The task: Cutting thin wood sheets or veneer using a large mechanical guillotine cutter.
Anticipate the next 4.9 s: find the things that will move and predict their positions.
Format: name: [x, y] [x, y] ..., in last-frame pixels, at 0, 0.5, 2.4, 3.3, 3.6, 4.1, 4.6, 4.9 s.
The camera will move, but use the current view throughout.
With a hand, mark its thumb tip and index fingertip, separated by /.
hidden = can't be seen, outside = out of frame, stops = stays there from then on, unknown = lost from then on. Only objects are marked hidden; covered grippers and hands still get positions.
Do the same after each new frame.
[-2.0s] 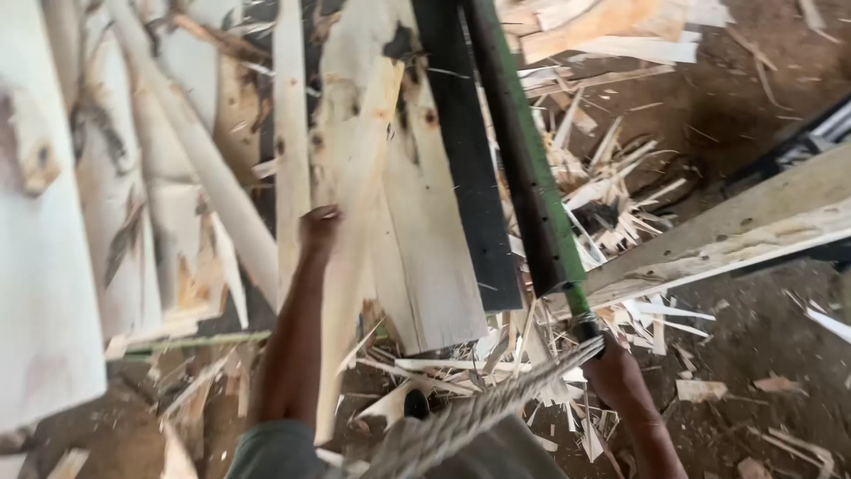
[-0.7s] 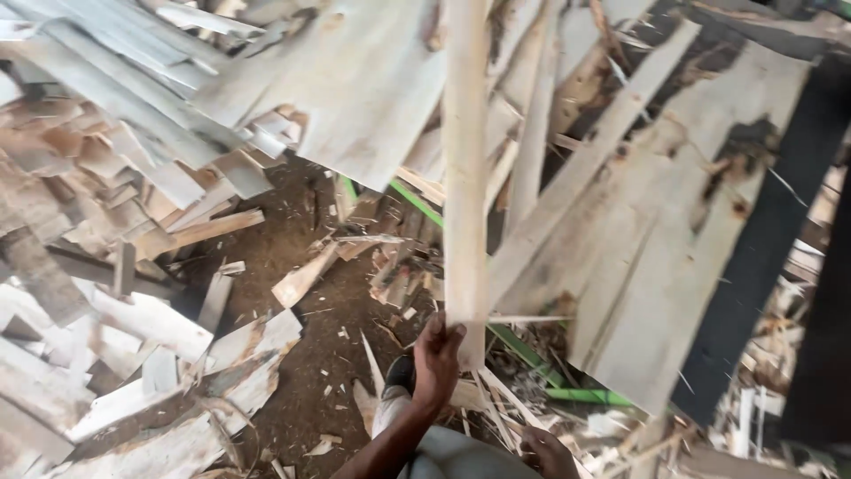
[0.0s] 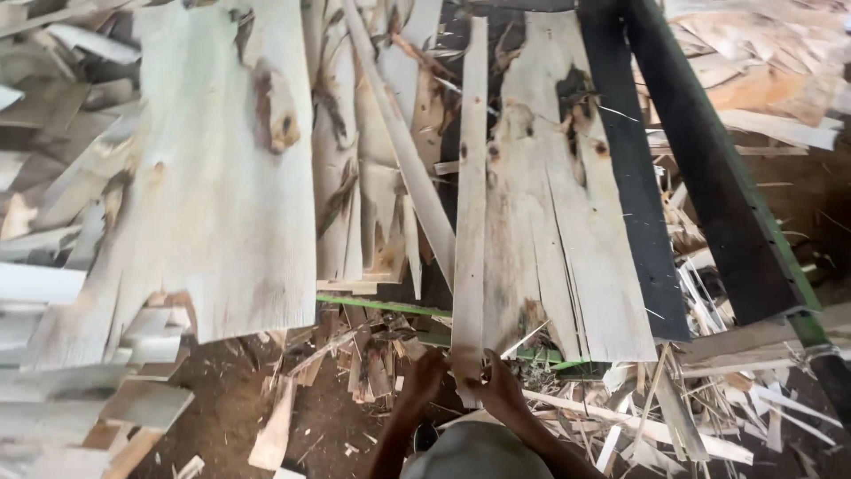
long veneer strip with brown knots: [471, 206] [480, 211] [478, 281] [434, 257] [425, 236] [426, 209] [420, 239] [421, 223]
green guillotine blade arm with black handle: [711, 180] [711, 180] [711, 180] [775, 198] [753, 200] [769, 169] [676, 212] [730, 185]
left hand: [444, 361]/[445, 351] [469, 341]/[475, 338] [377, 444]/[379, 433] [385, 264]/[373, 267] [378, 228]/[369, 237] [412, 200]/[395, 195] [411, 228]/[392, 224] [413, 212]/[393, 202]
right hand: [465, 380]/[488, 348] [482, 373]/[484, 357] [468, 313]/[461, 314] [795, 403]/[764, 378] [748, 404]/[741, 364] [783, 378]/[779, 343] [682, 420]/[697, 391] [731, 404]/[729, 385]

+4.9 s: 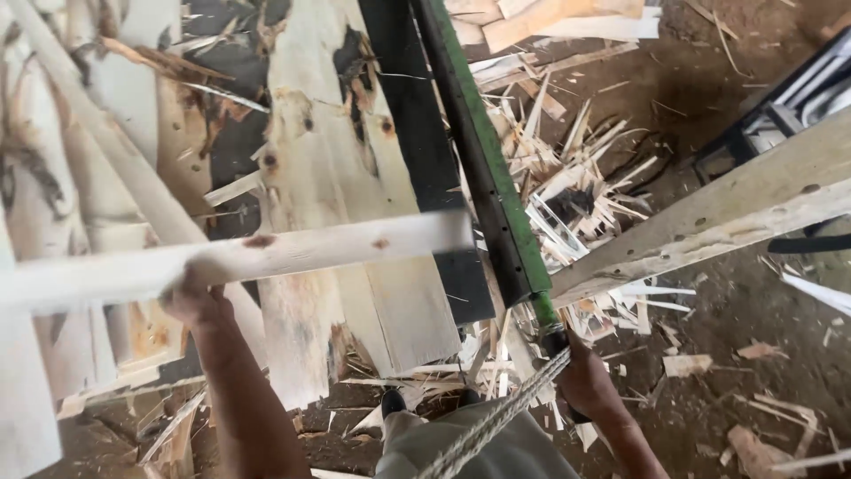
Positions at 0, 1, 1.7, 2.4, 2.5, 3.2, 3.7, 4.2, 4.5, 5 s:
long veneer strip with brown knots: [223, 261] [375, 244] [271, 246] [253, 302] [237, 305] [272, 284] [232, 268] [245, 264] [236, 280] [267, 303]
green guillotine blade arm with black handle: [485, 166] [476, 154] [475, 160] [465, 166] [466, 165] [488, 169] [481, 178] [497, 160] [470, 182] [487, 195]
left hand: [184, 269]/[164, 258] [396, 352]/[375, 343] [195, 370]/[207, 358] [286, 277]/[282, 277] [277, 288]/[267, 287] [378, 282]/[372, 280] [284, 264]/[274, 264] [301, 263]/[291, 260] [299, 268]/[290, 266] [312, 313]/[301, 305]
right hand: [546, 363]/[546, 342] [542, 358]/[541, 340] [545, 359]/[544, 342] [546, 363]/[549, 347] [552, 371]/[555, 343] [548, 367]/[550, 336] [546, 365]/[542, 335] [572, 345]/[562, 321] [524, 366]/[530, 346] [565, 365]/[546, 354]

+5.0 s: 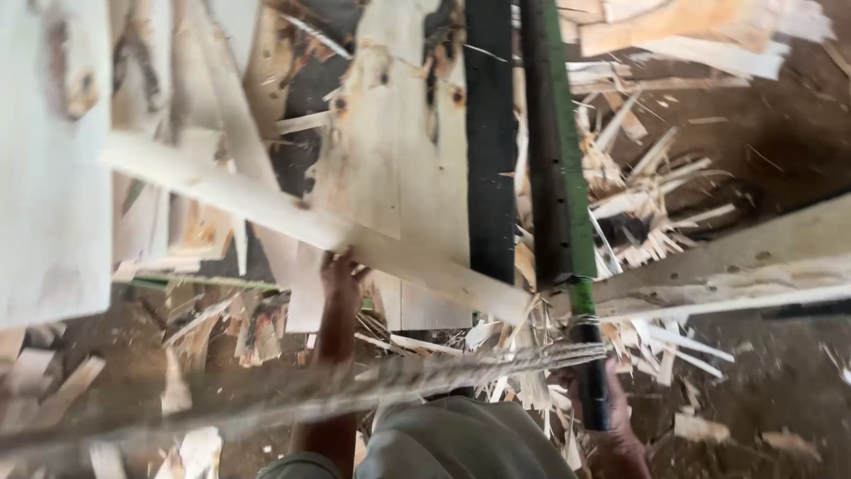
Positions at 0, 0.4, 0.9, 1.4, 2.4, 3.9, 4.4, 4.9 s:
long veneer strip with brown knots: [312, 226] [335, 276] outside hidden hidden hidden hidden hidden
tapered pale veneer strip: [242, 133] [242, 133] [242, 133] [242, 133] [272, 119] [388, 203] [387, 246] [436, 208]
green guillotine blade arm with black handle: [556, 146] [495, 126] [495, 126] [495, 126] [495, 126] [546, 124] [551, 137] [568, 130]
left hand: [350, 246]/[342, 238] [372, 303]/[367, 296] [26, 429]/[57, 400] [290, 294]/[286, 286] [314, 251]/[317, 246] [378, 250]/[346, 229] [340, 248]/[340, 250] [400, 195]/[399, 195]
right hand: [584, 352]/[566, 339] [530, 355]/[535, 347] [290, 350]/[291, 313] [374, 380]/[377, 366] [408, 346]/[409, 339] [570, 362]/[590, 326] [571, 365]/[597, 314] [610, 360]/[617, 306]

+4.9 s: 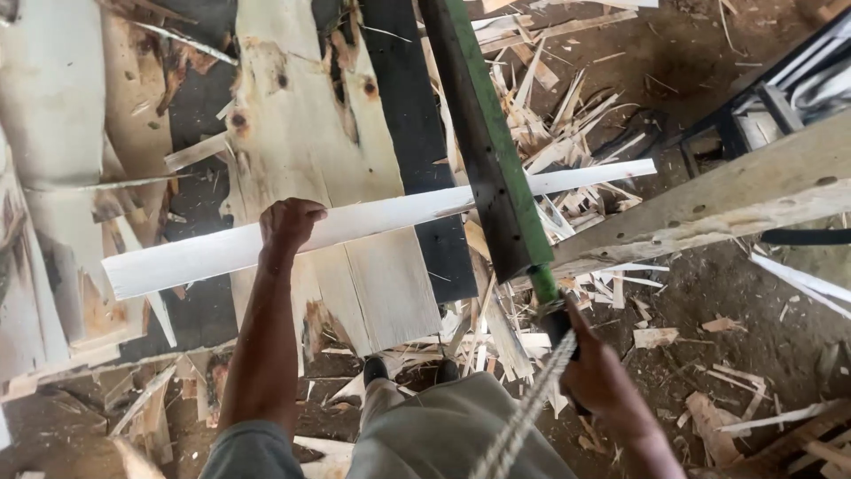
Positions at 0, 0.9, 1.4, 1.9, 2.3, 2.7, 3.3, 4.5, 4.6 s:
tapered pale veneer strip: [366, 220] [371, 221] [379, 233] [431, 211] [432, 194] [423, 188] [419, 184] [349, 265] [321, 311]
green guillotine blade arm with black handle: [481, 140] [461, 144] [465, 157] [470, 150] [470, 151] [458, 149] [468, 151] [442, 131] [442, 111]
left hand: [322, 214]/[322, 213] [352, 193]/[348, 190] [429, 267]/[397, 254] [408, 241]/[400, 211] [428, 238]/[409, 205] [430, 233]/[408, 201] [425, 232]/[412, 203] [379, 297]/[379, 289] [368, 323]/[368, 314]
right hand: [566, 350]/[564, 294] [515, 357]/[531, 320] [513, 358]/[522, 326] [518, 373]/[535, 319] [522, 370]/[533, 316] [513, 362]/[521, 317] [534, 363]/[539, 316] [504, 359]/[493, 335] [483, 370]/[471, 338]

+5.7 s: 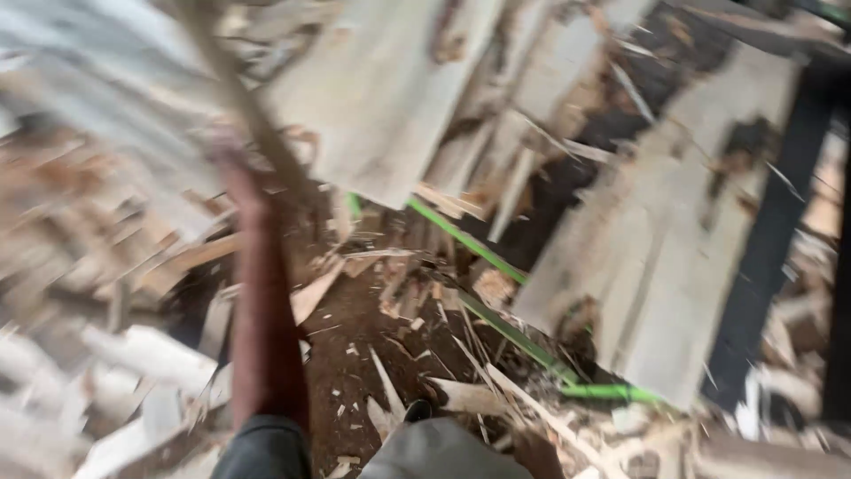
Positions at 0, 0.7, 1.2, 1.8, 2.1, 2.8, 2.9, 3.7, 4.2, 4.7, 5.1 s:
wide veneer sheet with dark bark patch: [665, 233] [665, 233] [660, 254] [673, 275] [742, 296] [753, 283] [739, 288] [706, 282] [717, 284] [704, 282] [707, 284]
left hand: [255, 155]/[281, 169] [493, 295]/[480, 285] [489, 348]/[482, 337] [563, 396]/[525, 381] [726, 404]/[668, 408] [585, 321]/[595, 339] [577, 331]/[580, 342] [571, 358]/[558, 342] [585, 374]/[565, 348] [582, 375]/[569, 347] [577, 377]/[571, 352]

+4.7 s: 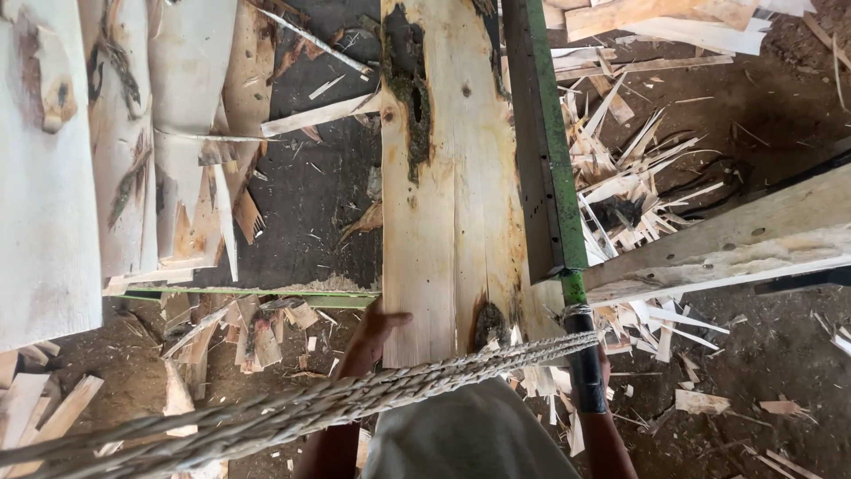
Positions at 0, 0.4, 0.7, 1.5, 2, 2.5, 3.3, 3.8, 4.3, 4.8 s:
wide veneer sheet with dark bark patch: [449, 162] [452, 163] [451, 160] [452, 161] [451, 162] [454, 162] [478, 170] [470, 160] [469, 159] [473, 167]
left hand: [410, 317]/[397, 295] [409, 320]/[400, 298] [406, 322]/[399, 301] [412, 320]/[388, 298] [410, 320]/[401, 299] [407, 313]/[402, 295] [405, 313]/[401, 299] [407, 312]/[405, 299] [419, 319]/[419, 309] [431, 329]/[433, 317]
right hand: [575, 345]/[580, 333] [564, 352]/[572, 338] [561, 354]/[568, 342] [554, 351]/[560, 345] [551, 359]/[570, 343] [542, 361]/[555, 349] [468, 393]/[482, 346] [461, 389]/[470, 355] [470, 373]/[480, 328] [564, 350]/[561, 327]

